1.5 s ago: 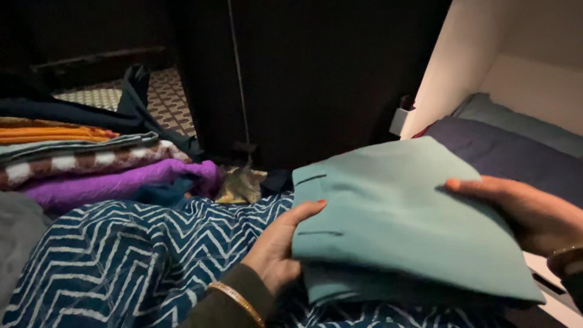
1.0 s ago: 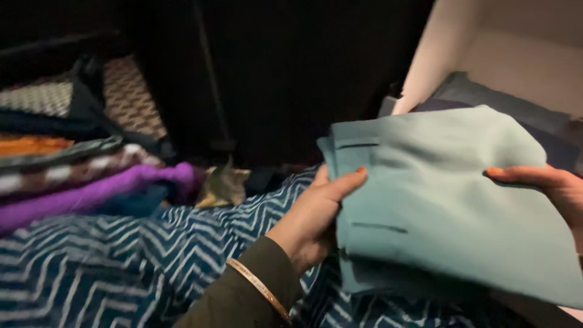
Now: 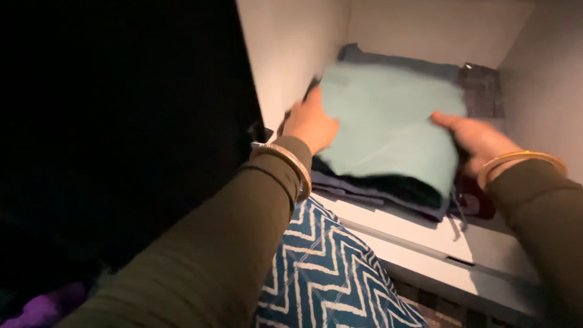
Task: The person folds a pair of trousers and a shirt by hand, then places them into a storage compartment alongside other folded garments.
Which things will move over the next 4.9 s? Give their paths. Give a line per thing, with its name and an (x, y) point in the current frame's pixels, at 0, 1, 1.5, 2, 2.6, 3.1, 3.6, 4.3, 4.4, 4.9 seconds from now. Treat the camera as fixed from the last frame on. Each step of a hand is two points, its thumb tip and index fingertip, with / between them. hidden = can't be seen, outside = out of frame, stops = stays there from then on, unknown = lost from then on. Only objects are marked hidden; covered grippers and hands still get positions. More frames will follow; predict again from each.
light teal folded trousers: (387, 128) (369, 126) (377, 127) stops
left hand: (333, 119)/(315, 82) (322, 172)/(358, 140) (315, 159)/(353, 130) (314, 167)/(344, 134) (321, 162)/(340, 126) (330, 167)/(350, 128) (325, 161)/(348, 126) (275, 216)/(279, 177) (211, 262)/(206, 227) outside
right hand: (432, 112)/(440, 127) (440, 144)/(439, 153) (420, 150)/(420, 127) (352, 128)/(354, 106) (389, 136)/(403, 121) (397, 181)/(403, 143) (449, 187)/(443, 163) (279, 233)/(267, 222) (223, 262)/(218, 252) outside

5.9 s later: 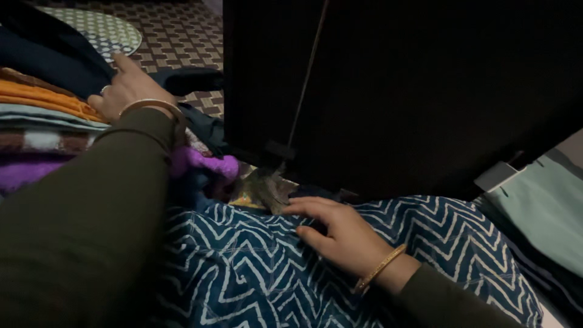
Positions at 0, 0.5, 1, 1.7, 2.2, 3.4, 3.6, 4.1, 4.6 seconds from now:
dark green-grey trousers: (187, 100) (153, 60) (168, 126) (391, 285) (430, 262) (365, 281) (335, 274) (324, 293) (319, 277)
left hand: (161, 94)/(137, 83) (151, 75)/(139, 64) (177, 168)/(194, 155) (348, 296)/(382, 276) (296, 287)/(265, 237) (211, 263)/(213, 236) (57, 248)/(16, 216) (279, 242)/(262, 213) outside/(295, 309)
right hand: (300, 231)/(282, 212) (288, 223)/(276, 207) (313, 186)/(266, 221) (506, 318)/(464, 284) (559, 229)/(539, 207) (536, 213)/(542, 196) (517, 237)/(538, 211) outside/(411, 293) (503, 275)/(546, 253)

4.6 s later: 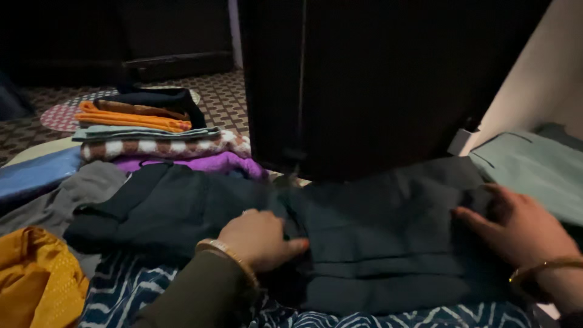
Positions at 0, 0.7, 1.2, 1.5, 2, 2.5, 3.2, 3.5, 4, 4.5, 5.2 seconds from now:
dark green-grey trousers: (305, 232) (311, 226) (310, 221) (310, 224) (321, 222) (333, 225) (321, 242) (351, 229) (344, 241) (338, 237) (385, 227)
left hand: (305, 248)/(278, 240) (328, 204)/(308, 200) (307, 214)/(308, 207) (308, 220)/(323, 213) (316, 190)/(320, 179) (206, 165)/(214, 155) (185, 204)/(140, 191) (207, 204)/(174, 177) (221, 214)/(195, 181) (217, 211)/(196, 188) (317, 158)/(285, 129)
right hand: (454, 214)/(494, 195) (461, 189)/(475, 166) (321, 252)/(323, 216) (332, 231)/(329, 223) (306, 284)/(293, 272) (373, 273)/(384, 252) (423, 196)/(442, 187) (514, 168)/(510, 159) (420, 238)/(429, 202) (376, 257)/(376, 221) (366, 176)/(351, 185)

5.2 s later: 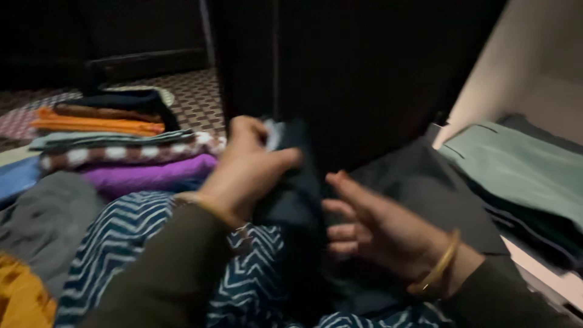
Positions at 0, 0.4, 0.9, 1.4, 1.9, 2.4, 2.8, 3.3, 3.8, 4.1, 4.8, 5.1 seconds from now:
dark green-grey trousers: (364, 223) (428, 221) (403, 219) (409, 217) (409, 220) (383, 222) (274, 226) (369, 166) (407, 227) (409, 224) (402, 224) (404, 224)
left hand: (295, 157)/(264, 128) (430, 168)/(423, 152) (330, 207)/(312, 214) (355, 206)/(336, 193) (354, 237)/(308, 214) (349, 219)/(306, 183) (260, 180)/(271, 184) (279, 116)/(298, 123) (337, 225)/(322, 222) (341, 229)/(311, 202) (343, 221)/(317, 201) (346, 229)/(319, 213)
right hand: (345, 173)/(332, 182) (445, 182)/(430, 170) (474, 178)/(466, 165) (452, 183)/(458, 187) (454, 199)/(462, 208) (411, 170)/(410, 190) (255, 180)/(247, 196) (374, 165)/(356, 175) (462, 166)/(470, 158) (350, 250)/(352, 197) (380, 205)/(392, 184) (409, 178)/(425, 153)

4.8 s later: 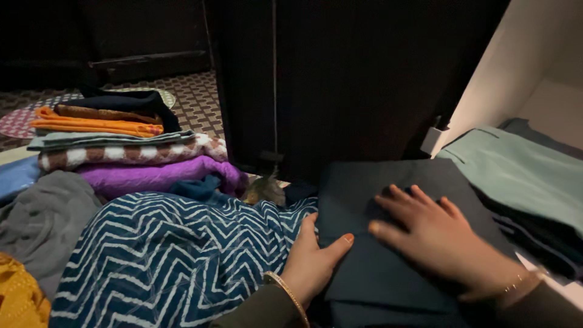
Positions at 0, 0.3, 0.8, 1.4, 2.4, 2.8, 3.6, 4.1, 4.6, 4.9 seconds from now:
dark green-grey trousers: (410, 241) (411, 241) (410, 246) (408, 247) (406, 245) (413, 247) (420, 249) (402, 241) (383, 226) (419, 251)
left hand: (350, 236)/(322, 213) (351, 244)/(323, 225) (339, 234)/(326, 227) (330, 241)/(319, 241) (359, 258)/(343, 220) (361, 262)/(340, 214) (357, 270)/(330, 214) (335, 244)/(345, 248) (378, 147)/(388, 136) (393, 234)/(376, 212)
right hand: (386, 221)/(398, 199) (417, 194)/(433, 170) (390, 207)/(397, 179) (370, 267)/(343, 245) (401, 206)/(397, 185) (392, 209)/(395, 180) (333, 247)/(329, 202) (398, 215)/(420, 190) (406, 148)/(379, 156) (470, 225)/(463, 217)

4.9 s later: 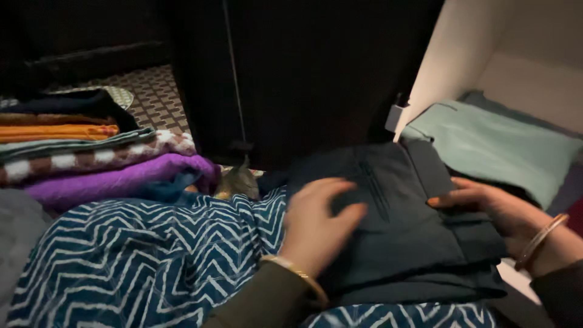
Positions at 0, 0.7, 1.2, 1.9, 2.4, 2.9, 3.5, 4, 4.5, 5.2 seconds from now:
dark green-grey trousers: (392, 223) (384, 220) (379, 221) (384, 219) (378, 216) (380, 219) (372, 217) (377, 210) (393, 214) (497, 215)
left hand: (361, 209)/(345, 189) (330, 229)/(308, 221) (321, 238)/(297, 201) (327, 252)/(323, 240) (340, 274)/(309, 229) (315, 278)/(310, 264) (312, 281)/(320, 267) (313, 277)/(320, 267) (318, 221)/(316, 236) (421, 206)/(408, 166)
right hand: (436, 193)/(430, 187) (436, 199)/(462, 187) (429, 198)/(444, 164) (353, 171)/(351, 151) (363, 154)/(361, 145) (365, 157)/(364, 150) (359, 199)/(342, 182) (368, 209)/(370, 180) (440, 167)/(437, 184) (564, 225)/(558, 202)

